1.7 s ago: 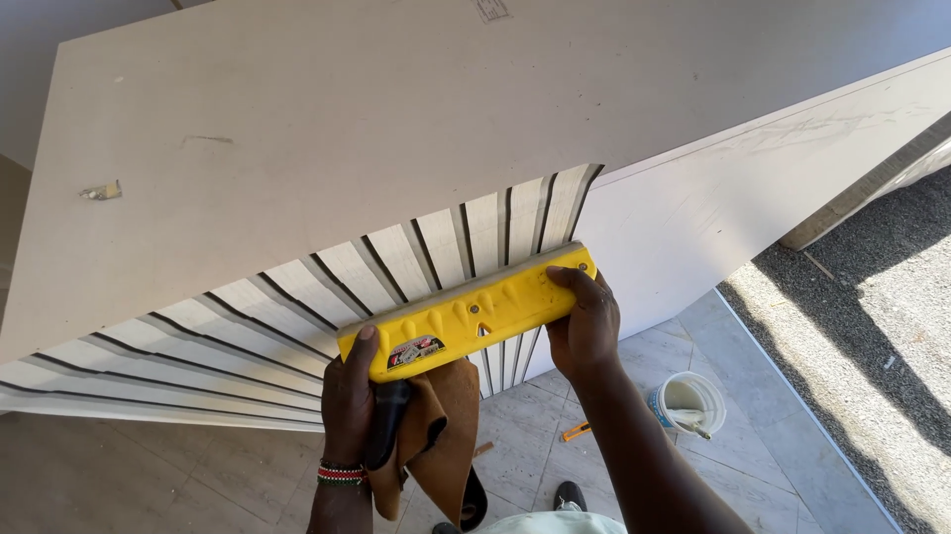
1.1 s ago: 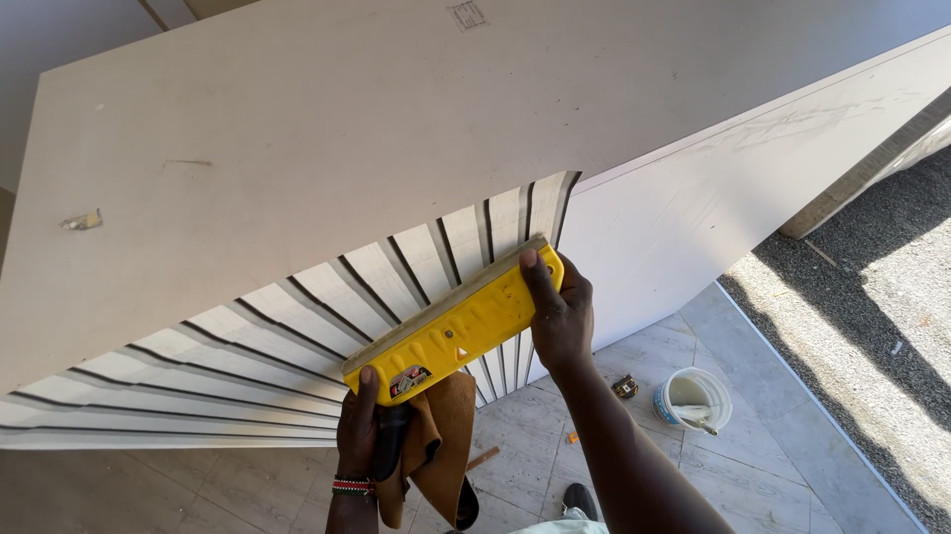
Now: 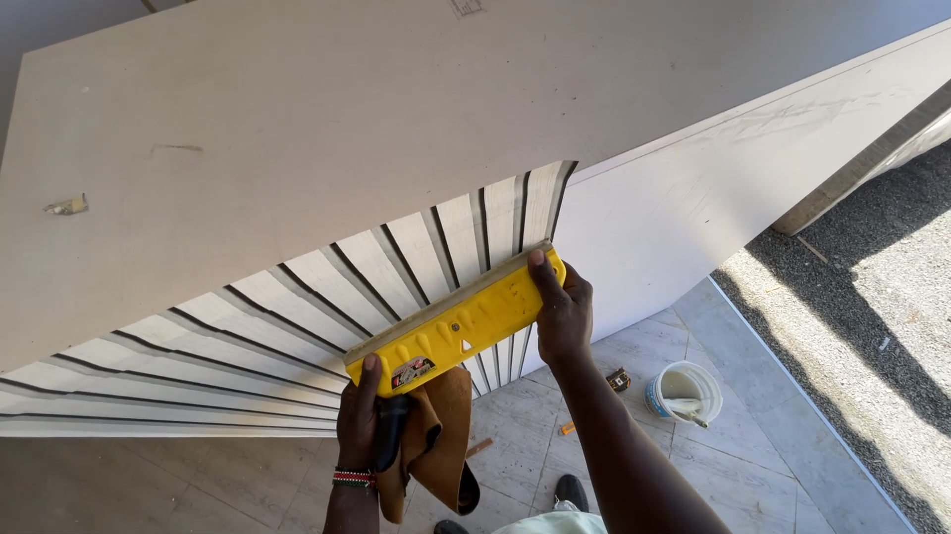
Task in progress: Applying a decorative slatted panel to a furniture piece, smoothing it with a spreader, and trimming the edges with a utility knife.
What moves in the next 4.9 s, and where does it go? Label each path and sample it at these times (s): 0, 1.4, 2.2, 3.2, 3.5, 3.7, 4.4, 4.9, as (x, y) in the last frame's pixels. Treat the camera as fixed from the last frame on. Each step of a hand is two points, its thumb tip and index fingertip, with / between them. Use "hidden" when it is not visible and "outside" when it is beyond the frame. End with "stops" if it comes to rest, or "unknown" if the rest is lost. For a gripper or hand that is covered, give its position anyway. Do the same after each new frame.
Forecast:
yellow plastic spreader: (456, 326) (428, 339) (477, 378) (490, 395) (491, 397) stops
brown and black cloth: (425, 439) (395, 436) (442, 439) (461, 448) stops
left hand: (372, 365)/(401, 353) (342, 374)/(369, 372) (430, 401)/(433, 393) (463, 403)/(465, 410) (464, 404)/(466, 413) stops
right hand: (535, 260)/(533, 284) (503, 291)/(502, 308) (525, 348)/(523, 355) (521, 371)/(522, 376) (521, 373)/(525, 379) (521, 375)/(527, 381) (520, 375)/(527, 385) (522, 376)/(531, 390)

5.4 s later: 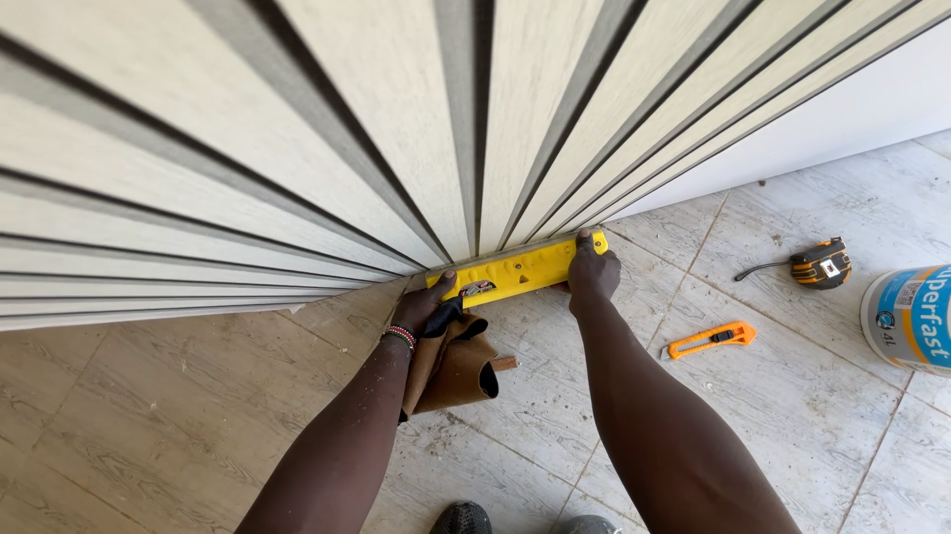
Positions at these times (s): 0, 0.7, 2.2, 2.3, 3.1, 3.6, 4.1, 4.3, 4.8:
yellow plastic spreader: (517, 270) (435, 364) hidden hidden hidden hidden hidden hidden hidden
brown and black cloth: (452, 368) (357, 494) hidden hidden hidden hidden hidden hidden hidden
left hand: (464, 266)/(447, 296) (336, 394)/(361, 393) unknown
right hand: (586, 227)/(592, 257) (528, 329)/(519, 318) unknown

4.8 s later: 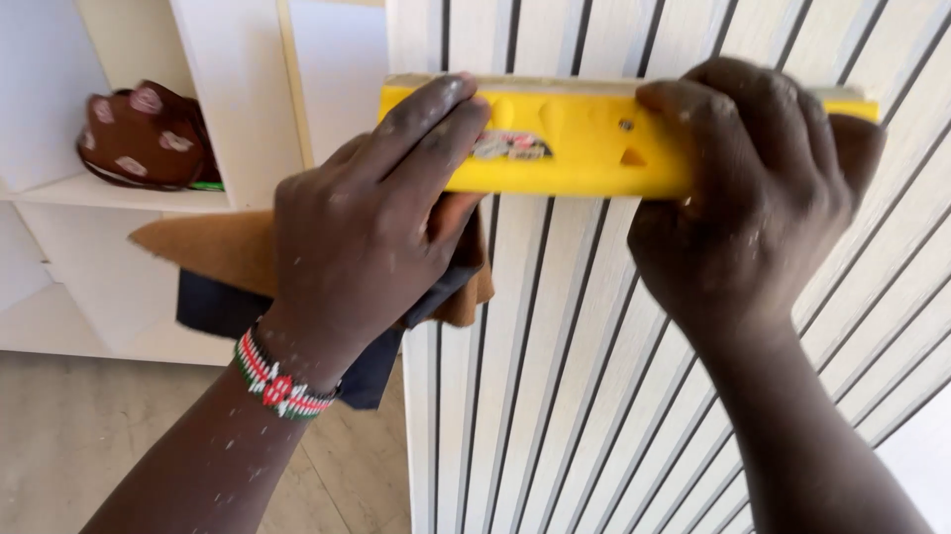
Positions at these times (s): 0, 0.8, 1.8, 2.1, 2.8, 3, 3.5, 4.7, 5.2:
yellow plastic spreader: (627, 138) (536, 513) outside outside outside outside outside outside outside
brown and black cloth: (238, 274) outside outside outside outside outside outside outside outside
left hand: (456, 175)/(478, 102) (432, 513)/(454, 493) outside outside outside outside outside outside outside
right hand: (691, 162)/(652, 103) outside/(560, 486) outside outside outside outside outside outside outside

